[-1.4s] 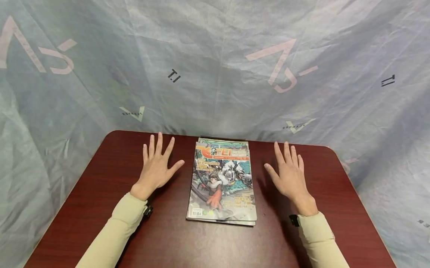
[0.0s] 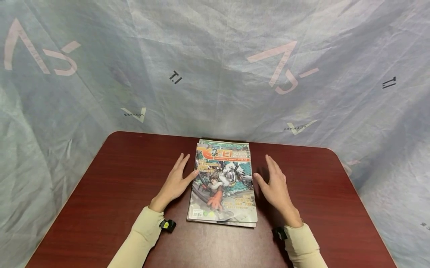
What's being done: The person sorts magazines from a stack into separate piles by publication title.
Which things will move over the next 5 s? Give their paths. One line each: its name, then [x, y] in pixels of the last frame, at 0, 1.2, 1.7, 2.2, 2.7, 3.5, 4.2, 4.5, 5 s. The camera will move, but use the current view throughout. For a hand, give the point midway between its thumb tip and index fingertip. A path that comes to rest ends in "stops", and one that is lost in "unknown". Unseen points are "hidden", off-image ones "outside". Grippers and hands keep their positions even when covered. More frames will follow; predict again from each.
magazine with orange title and robot cover: [223, 184] [223, 184] [223, 183] [225, 184] [227, 184] [227, 182] [232, 183] [237, 182] [248, 182]
left hand: [193, 163] [198, 170] [198, 169] [200, 170] [202, 171] [200, 170] [205, 169] [209, 169] [219, 169]
right hand: [262, 165] [251, 176] [249, 177] [250, 178] [253, 178] [254, 175] [260, 176] [266, 175] [276, 175]

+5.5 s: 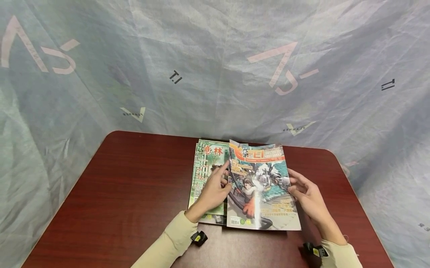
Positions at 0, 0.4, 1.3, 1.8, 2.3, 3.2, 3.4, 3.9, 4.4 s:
magazine with orange title and robot cover: [260, 185] [270, 188] [289, 187] [296, 187] [300, 191] [298, 191] stops
left hand: [231, 172] [240, 175] [257, 181] [266, 185] [275, 191] [276, 190] [277, 191] stops
right hand: [288, 178] [299, 180] [318, 182] [325, 182] [326, 185] [327, 187] stops

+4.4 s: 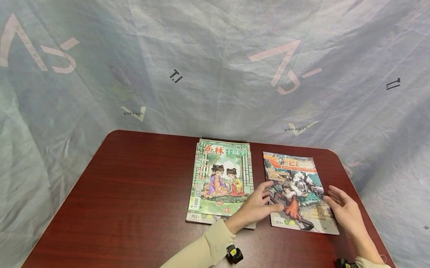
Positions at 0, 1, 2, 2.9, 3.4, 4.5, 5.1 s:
left hand: [279, 194] [227, 172] [193, 164] [195, 171] [196, 172] [200, 173] [201, 175]
right hand: [328, 191] [297, 176] [265, 173] [256, 181] [253, 184] [254, 184] [258, 179]

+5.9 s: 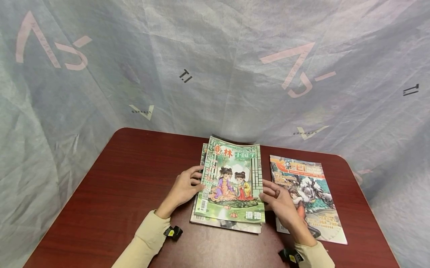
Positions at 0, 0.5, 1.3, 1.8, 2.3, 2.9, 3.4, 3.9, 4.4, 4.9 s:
green magazine with two girls on cover: [232, 179] [226, 177] [195, 169] [174, 169] [159, 170] [160, 175] stops
left hand: [204, 177] [197, 173] [165, 165] [143, 166] [130, 169] [130, 172] [131, 175] [131, 173] [133, 167] [155, 159]
right hand: [262, 188] [256, 185] [224, 177] [202, 176] [188, 175] [185, 184] [184, 187] [182, 191] [187, 189] [203, 183]

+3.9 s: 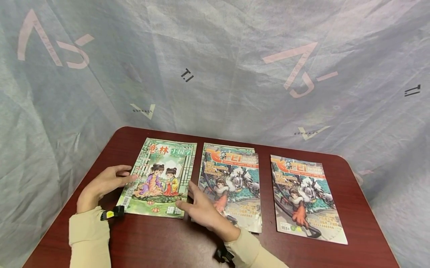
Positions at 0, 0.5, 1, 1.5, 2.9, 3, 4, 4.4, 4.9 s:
left hand: [132, 172] [134, 166] [155, 158] [175, 159] [200, 176] [201, 177] stops
right hand: [183, 191] [188, 189] [204, 183] [223, 181] [259, 173] [259, 174] [257, 179] [257, 178] [257, 176]

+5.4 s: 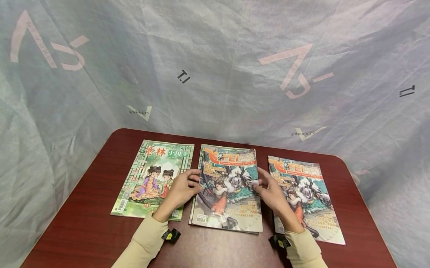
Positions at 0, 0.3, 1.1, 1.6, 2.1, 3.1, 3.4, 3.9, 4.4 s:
magazine with orange title and robot cover: [229, 187] [229, 187] [231, 185] [245, 186] [260, 191] [297, 198] [305, 198] [310, 199] [310, 201]
left hand: [202, 181] [202, 180] [205, 178] [217, 178] [232, 183] [271, 195] [279, 197] [287, 197] [286, 198]
right hand: [256, 176] [256, 177] [259, 174] [273, 174] [288, 179] [325, 188] [331, 186] [334, 187] [335, 190]

